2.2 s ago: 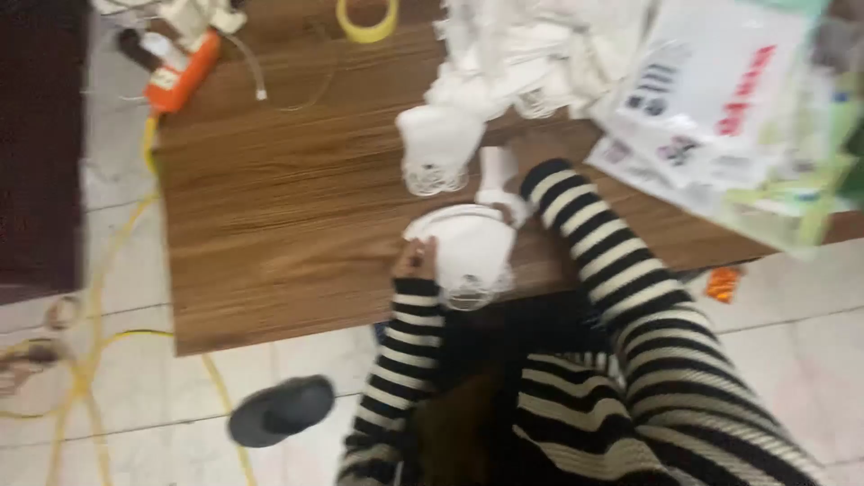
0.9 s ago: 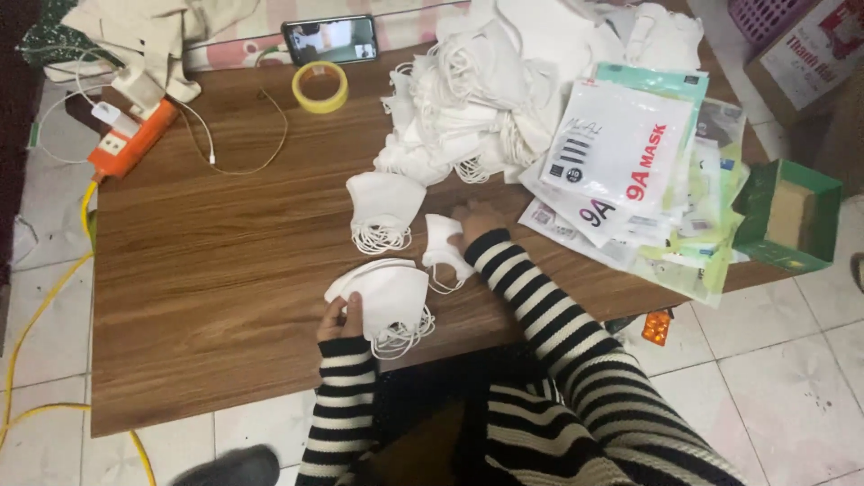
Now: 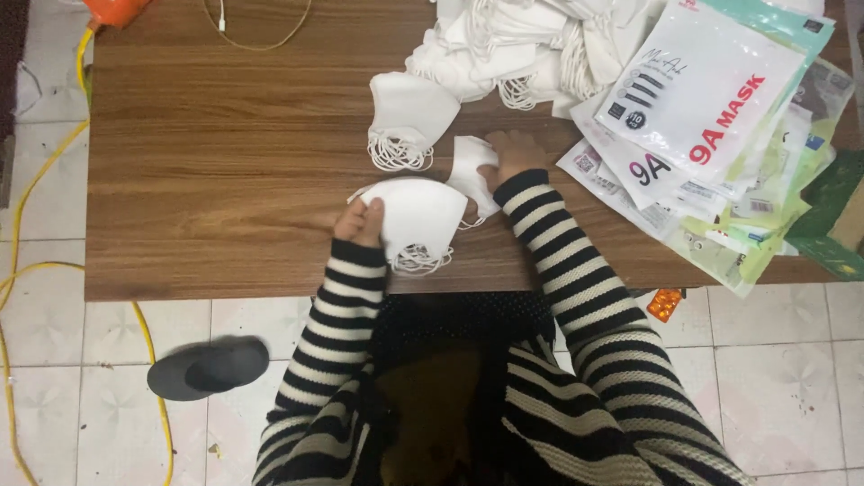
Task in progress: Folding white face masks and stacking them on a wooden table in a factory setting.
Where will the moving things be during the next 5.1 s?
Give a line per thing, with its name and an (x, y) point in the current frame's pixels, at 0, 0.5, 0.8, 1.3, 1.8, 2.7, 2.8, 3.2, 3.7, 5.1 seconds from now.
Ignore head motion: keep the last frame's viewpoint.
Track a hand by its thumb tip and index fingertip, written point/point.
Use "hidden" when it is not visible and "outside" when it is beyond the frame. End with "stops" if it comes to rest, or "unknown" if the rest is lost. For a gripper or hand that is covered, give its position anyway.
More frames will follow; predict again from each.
stack of folded white masks: (420, 221) (419, 225) (427, 235) (427, 236) (425, 229) (418, 225) (413, 224) (360, 238) (415, 275) (436, 231)
stack of folded white masks: (409, 116) (409, 116) (409, 116) (409, 116) (409, 116) (409, 116) (409, 116) (397, 112) (411, 136) (479, 140)
white face mask: (473, 170) (478, 200) (431, 229) hidden hidden hidden hidden hidden hidden hidden
white face mask: hidden hidden (472, 165) (472, 165) (473, 171) (402, 214) (396, 213) hidden hidden hidden
left hand: (379, 199)/(388, 196) (386, 200)/(395, 193) (391, 204)/(403, 199) (392, 205)/(400, 199) (396, 198)/(403, 199) (393, 203)/(399, 195) (378, 204)/(385, 195) (336, 213)/(348, 201) (388, 238)/(400, 231) (409, 212)/(413, 200)
right hand: (483, 165)/(489, 141) (481, 169)/(487, 150) (432, 200)/(438, 189) (459, 174)/(460, 166) (490, 179)/(497, 169) (423, 209)/(430, 201) (424, 184)/(429, 176) (399, 120)/(423, 71) (434, 145)/(427, 108) (553, 140)/(554, 138)

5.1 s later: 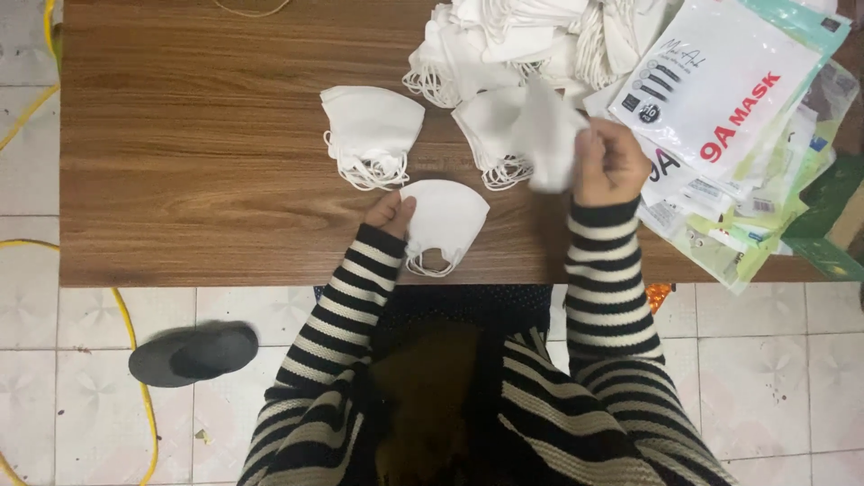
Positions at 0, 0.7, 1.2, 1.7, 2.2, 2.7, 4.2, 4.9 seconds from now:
white face mask: (547, 132) (444, 218) hidden hidden hidden hidden hidden hidden
white face mask: hidden hidden (501, 123) (511, 131) (446, 217) hidden hidden hidden
white face mask: hidden hidden hidden hidden hidden (499, 128) (451, 219) (444, 216)
right hand: (578, 132)/(578, 129) (467, 189)/(463, 186) (510, 120)/(535, 83) (535, 123)/(540, 114) (465, 202)/(471, 199) (516, 114)/(532, 83) (477, 193)/(483, 191) (467, 193)/(472, 191)

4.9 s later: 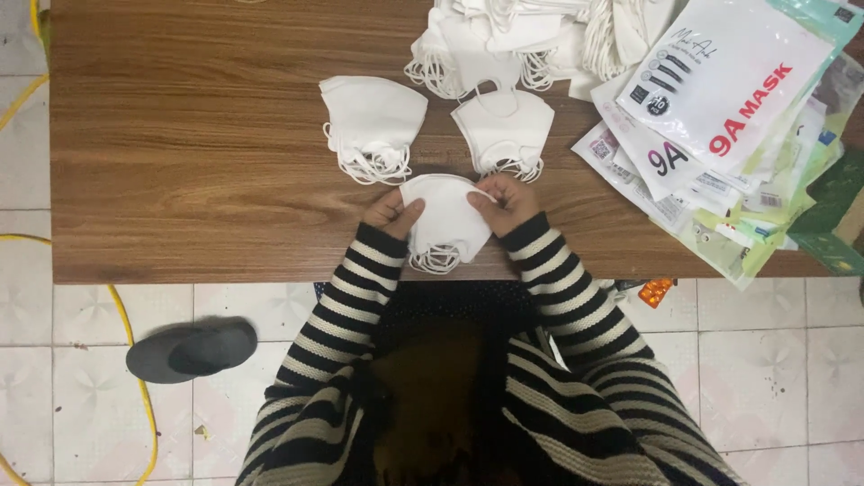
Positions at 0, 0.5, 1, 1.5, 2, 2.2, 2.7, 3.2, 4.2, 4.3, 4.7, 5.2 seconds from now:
white face mask: hidden hidden hidden hidden hidden (492, 142) (506, 151) (445, 214) hidden hidden hidden hidden
left hand: (426, 199)/(427, 187) (426, 203)/(426, 193) (426, 198)/(426, 182) (430, 200)/(431, 185) (431, 198)/(431, 186) (426, 198)/(427, 183) (428, 199)/(429, 190) (418, 192)/(421, 180) (423, 198)/(421, 181) (422, 198)/(420, 181) (425, 216)/(435, 203) (425, 198)/(425, 187)
right hand: (470, 192)/(475, 191) (506, 125)/(523, 86) (511, 125)/(526, 96) (519, 124)/(524, 124) (515, 142)/(521, 130) (510, 153)/(522, 129) (527, 142)/(534, 131) (462, 212)/(471, 193) (508, 149)/(521, 120) (510, 148)/(520, 122) (520, 137)/(521, 133) (477, 196)/(480, 183)

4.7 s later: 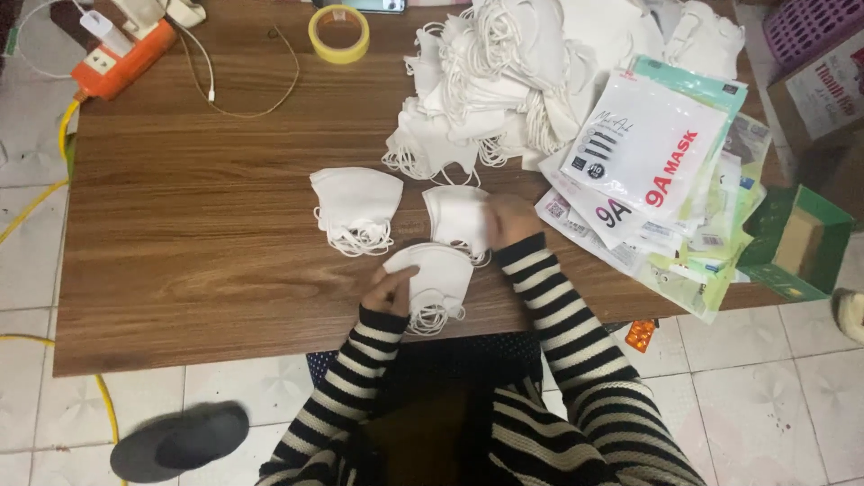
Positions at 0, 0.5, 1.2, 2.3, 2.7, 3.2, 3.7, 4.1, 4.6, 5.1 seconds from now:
white face mask: hidden hidden hidden hidden hidden (455, 209) (480, 208) (439, 274) (428, 278) (431, 279)
left hand: (406, 280)/(415, 267) (404, 264)/(404, 255) (396, 266)/(401, 268) (393, 261)/(402, 261) (398, 261)/(401, 257) (397, 260)/(402, 259) (400, 263)/(403, 263) (406, 256)/(410, 259) (402, 261)/(406, 257) (407, 266)/(409, 259)
right hand: (483, 206)/(485, 202) (451, 259)/(452, 247) (476, 216)/(482, 196) (442, 267)/(450, 264) (436, 270)/(441, 261) (468, 213)/(480, 189) (486, 206)/(504, 193) (454, 258)/(461, 255) (439, 265)/(446, 260) (433, 269)/(442, 258)

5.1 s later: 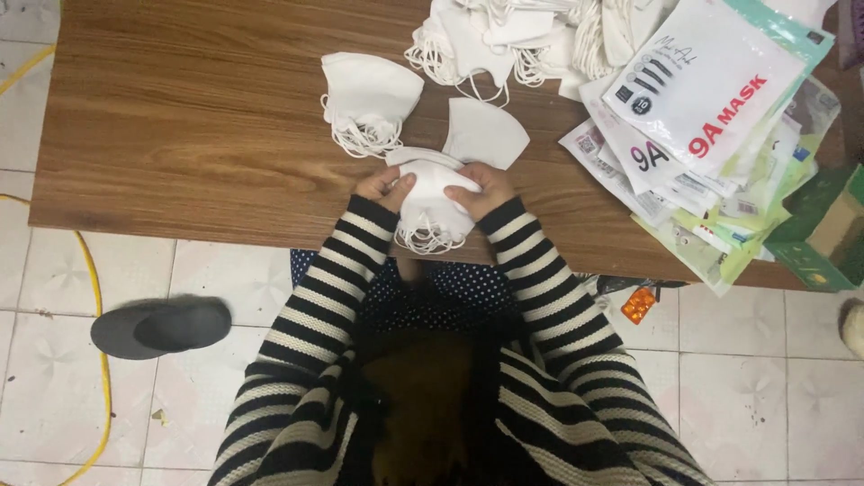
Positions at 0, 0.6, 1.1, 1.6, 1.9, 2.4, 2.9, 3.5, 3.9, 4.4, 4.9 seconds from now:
stack of folded white masks: (435, 200) (437, 203) (466, 196) (385, 146) (396, 166) (415, 175) (382, 173) (402, 173) (406, 168) (381, 186) (333, 188)
stack of folded white masks: (369, 100) (369, 100) (369, 100) (320, 59) stops
stack of folded white masks: hidden hidden hidden hidden (350, 76) (350, 76) (350, 76) (350, 76) (350, 76) (350, 76) (390, 126)
white face mask: hidden (477, 134) (484, 130) (500, 120) (446, 170) (418, 172) hidden hidden hidden hidden hidden
white face mask: hidden hidden hidden hidden hidden hidden (445, 128) (485, 111) (415, 165) hidden hidden
left hand: (415, 175)/(418, 170) (403, 170)/(409, 170) (436, 160)/(439, 156) (346, 119)/(349, 120) (371, 138)/(372, 136) (382, 140)/(391, 136) (339, 134)/(345, 124) (364, 142)/(368, 144) (371, 140)/(379, 140) (335, 159)/(335, 159) (299, 150)/(302, 147)
right hand: (442, 187)/(453, 179) (488, 141)/(509, 116) (505, 137)/(516, 130) (539, 106)/(543, 105) (473, 145)/(478, 140) (449, 155)/(456, 156) (460, 128)/(479, 117) (505, 103)/(514, 103) (440, 146)/(446, 149) (434, 133)/(437, 129) (412, 166)/(428, 133)

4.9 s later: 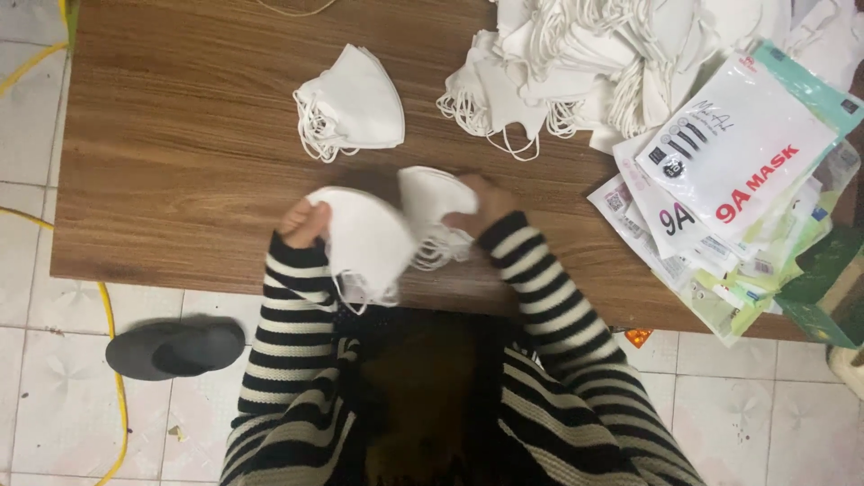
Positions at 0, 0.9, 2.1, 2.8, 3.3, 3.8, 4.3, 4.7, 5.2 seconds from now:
stack of folded white masks: (365, 243) (449, 214) (446, 217) (442, 217) (451, 217) stops
stack of folded white masks: (436, 209) (555, 175) stops
white face mask: hidden (534, 167) (501, 208) (444, 211) hidden hidden hidden hidden hidden
left hand: (331, 206)/(333, 200) (431, 179)/(431, 181) (437, 182)/(435, 197) (418, 178)/(427, 177) (426, 183)/(428, 176) stops
right hand: (442, 217)/(457, 179) (564, 171)/(581, 159) (504, 205)/(515, 184) (442, 207)/(457, 188) (517, 163)/(531, 144) (528, 178)/(557, 149) (527, 178)/(554, 141) (537, 170)/(552, 149) (544, 163)/(547, 148)

